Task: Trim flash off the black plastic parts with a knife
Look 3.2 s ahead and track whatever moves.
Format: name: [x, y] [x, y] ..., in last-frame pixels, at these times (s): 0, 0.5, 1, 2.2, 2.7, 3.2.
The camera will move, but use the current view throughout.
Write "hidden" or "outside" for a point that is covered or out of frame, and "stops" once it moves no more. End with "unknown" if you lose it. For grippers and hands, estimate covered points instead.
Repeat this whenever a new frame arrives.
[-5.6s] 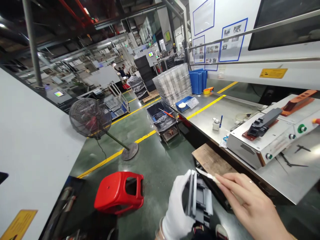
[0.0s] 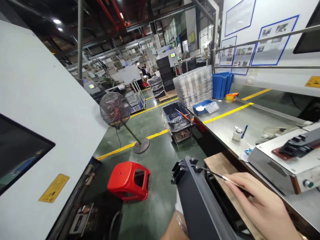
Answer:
slim metal trimming knife: [225, 179] [222, 180] hidden hidden [212, 194] [181, 169]

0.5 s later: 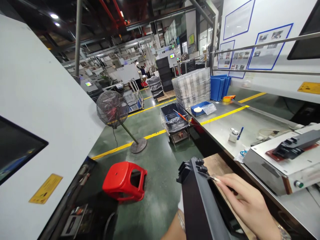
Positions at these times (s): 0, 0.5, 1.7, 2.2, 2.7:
slim metal trimming knife: [218, 181] hidden hidden [208, 195] [178, 170]

